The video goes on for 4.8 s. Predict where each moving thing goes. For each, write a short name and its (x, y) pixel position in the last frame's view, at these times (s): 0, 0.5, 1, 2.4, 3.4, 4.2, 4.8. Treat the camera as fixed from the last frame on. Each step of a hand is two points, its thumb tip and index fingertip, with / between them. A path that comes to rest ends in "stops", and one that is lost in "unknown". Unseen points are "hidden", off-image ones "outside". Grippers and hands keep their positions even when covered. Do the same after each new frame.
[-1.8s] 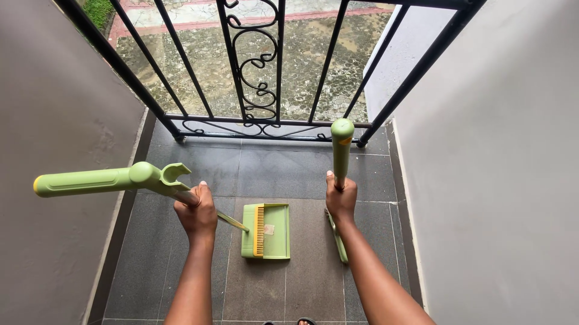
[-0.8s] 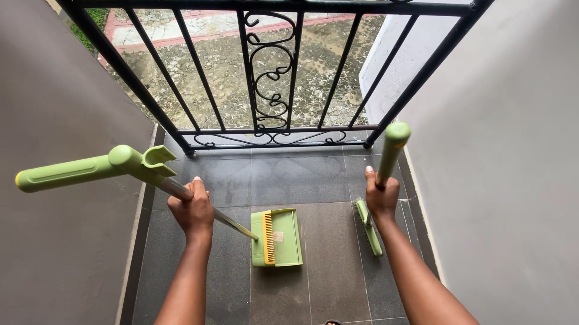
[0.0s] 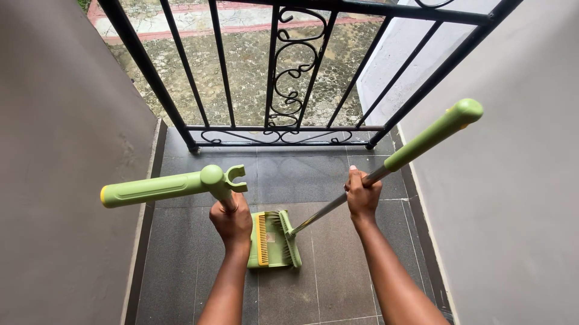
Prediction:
green long-handled dustpan: (227, 201) (227, 196) (227, 200) (192, 200) (163, 201) (156, 209) (163, 212)
green long-handled broom: (375, 175) (356, 182) (340, 174) (341, 174) (296, 179) (296, 166) (297, 190)
left hand: (237, 191)/(242, 211) (237, 186)/(243, 203) (239, 188)/(243, 206) (202, 188)/(207, 208) (173, 192)/(178, 212) (173, 197)/(174, 216) (172, 201)/(176, 222)
right hand: (353, 169)/(349, 186) (343, 174)/(348, 194) (323, 168)/(327, 190) (322, 164)/(323, 188) (275, 169)/(273, 196) (281, 161)/(284, 181) (281, 178)/(282, 204)

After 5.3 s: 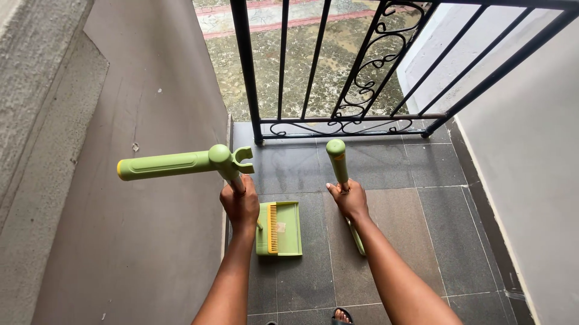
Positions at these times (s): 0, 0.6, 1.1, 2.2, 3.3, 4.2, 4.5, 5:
green long-handled dustpan: (237, 184) (230, 187) (218, 194) (206, 197) (181, 271) (205, 320) outside outside
green long-handled broom: (344, 182) (343, 172) (361, 156) (345, 159) (289, 189) (292, 187) (253, 195) (255, 209)
left hand: (243, 174)/(247, 191) (240, 179)/(240, 197) (228, 184)/(229, 198) (217, 189)/(219, 204) (180, 256)/(199, 273) (196, 305)/(216, 319) outside outside
right hand: (328, 185)/(340, 196) (332, 163)/(327, 174) (349, 143)/(341, 167) (330, 151)/(326, 173) (267, 185)/(284, 202) (270, 187)/(279, 210) (227, 194)/(250, 211) (235, 212)/(247, 223)

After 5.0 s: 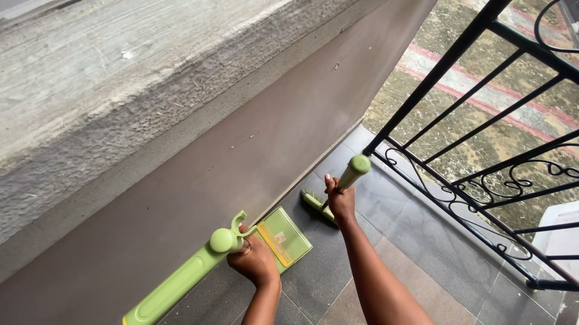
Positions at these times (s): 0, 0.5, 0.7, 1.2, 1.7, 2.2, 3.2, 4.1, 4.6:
green long-handled dustpan: (241, 246) (237, 237) (235, 237) (236, 246) (225, 243) (193, 269) (179, 266) (243, 245) (334, 282)
green long-handled broom: (342, 185) (361, 171) (345, 170) (323, 186) (360, 178) (298, 202) (319, 222) (380, 267) outside
left hand: (240, 225)/(249, 231) (239, 222)/(251, 235) (236, 222)/(248, 234) (240, 224)/(243, 227) (229, 228)/(241, 239) (197, 250)/(211, 259) (188, 247)/(199, 262) (250, 231)/(247, 254) (353, 279)/(343, 301)
right hand: (327, 175)/(327, 191) (344, 160)/(339, 182) (334, 151)/(331, 174) (308, 176)/(312, 196) (346, 165)/(337, 188) (292, 199)/(295, 209) (311, 213)/(309, 232) (363, 246)/(350, 273) outside

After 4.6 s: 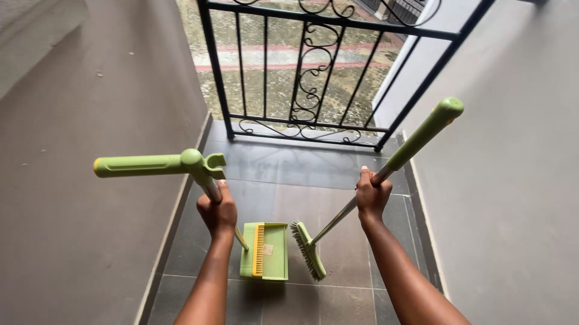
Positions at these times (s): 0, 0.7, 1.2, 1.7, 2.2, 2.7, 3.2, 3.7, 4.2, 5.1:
green long-handled dustpan: (213, 192) (318, 190) (374, 194) (386, 187) (396, 194) (396, 197) (412, 195) (411, 195) (391, 201) (368, 202)
green long-handled broom: (381, 175) (524, 204) (556, 208) (513, 185) (481, 190) (503, 194) (492, 195) (508, 195) (524, 200) (472, 201)
left hand: (222, 181)/(230, 202) (328, 178)/(329, 204) (382, 186)/(386, 203) (392, 178)/(397, 195) (402, 184)/(403, 203) (401, 189)/(406, 205) (419, 187)/(419, 202) (418, 190)/(420, 205) (398, 189)/(401, 208) (374, 193)/(379, 210)
right hand: (365, 167)/(361, 187) (514, 188)/(496, 213) (549, 195)/(530, 212) (509, 172)/(500, 191) (467, 186)/(470, 199) (487, 191)/(486, 205) (476, 191)/(477, 203) (496, 188)/(496, 202) (502, 195)/(504, 209) (458, 191)/(460, 209)

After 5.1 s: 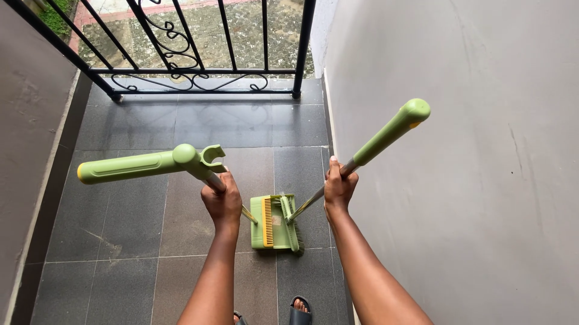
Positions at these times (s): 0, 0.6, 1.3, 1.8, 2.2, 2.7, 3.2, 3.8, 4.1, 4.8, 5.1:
green long-handled dustpan: (216, 183) (208, 167) (220, 183) (207, 185) (200, 185) (194, 191) (184, 191) (170, 189) (154, 184) (143, 190) (145, 189)
green long-handled broom: (347, 169) (365, 151) (313, 172) (346, 166) (326, 168) (336, 155) (299, 174) (291, 165) (294, 164) (271, 168) (274, 157)
left hand: (225, 171)/(232, 191) (217, 154)/(224, 178) (229, 172)/(229, 194) (216, 176)/(220, 193) (209, 175)/(215, 194) (204, 176)/(210, 196) (193, 176)/(198, 200) (176, 181)/(177, 197) (160, 173)/(163, 191) (151, 177)/(158, 196) (152, 177)/(156, 195)
right hand: (333, 159)/(333, 181) (354, 140)/(351, 164) (297, 169)/(302, 184) (329, 158)/(330, 181) (312, 162)/(316, 179) (319, 149)/(318, 170) (289, 170)/(287, 180) (275, 153)/(270, 175) (281, 152)/(282, 176) (256, 161)/(253, 179) (258, 148)/(254, 170)

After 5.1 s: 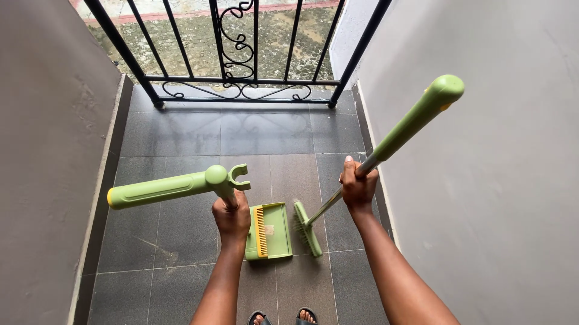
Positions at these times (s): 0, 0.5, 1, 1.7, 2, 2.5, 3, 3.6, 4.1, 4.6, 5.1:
green long-handled dustpan: (230, 200) (227, 203) (221, 201) (244, 197) (251, 198) (212, 200) (199, 207) (200, 202) (175, 208) (155, 216) (161, 212)
green long-handled broom: (366, 166) (365, 180) (395, 170) (343, 187) (339, 179) (332, 187) (329, 185) (316, 173) (310, 185) (311, 176) (301, 183)
left hand: (237, 188)/(241, 206) (241, 187)/(248, 209) (234, 185)/(245, 205) (253, 185)/(259, 204) (258, 188)/(257, 205) (219, 188)/(222, 209) (205, 195)/(208, 213) (210, 191)/(212, 211) (187, 196)/(193, 215) (175, 201)/(181, 222) (177, 198)/(183, 220)
right hand: (349, 157)/(344, 180) (352, 175)/(356, 191) (375, 164)/(372, 183) (330, 180)/(335, 197) (321, 173)/(324, 192) (318, 182)/(324, 200) (312, 173)/(317, 190) (305, 157)/(298, 184) (300, 170)/(303, 191) (299, 164)/(295, 185) (289, 170)/(295, 190)

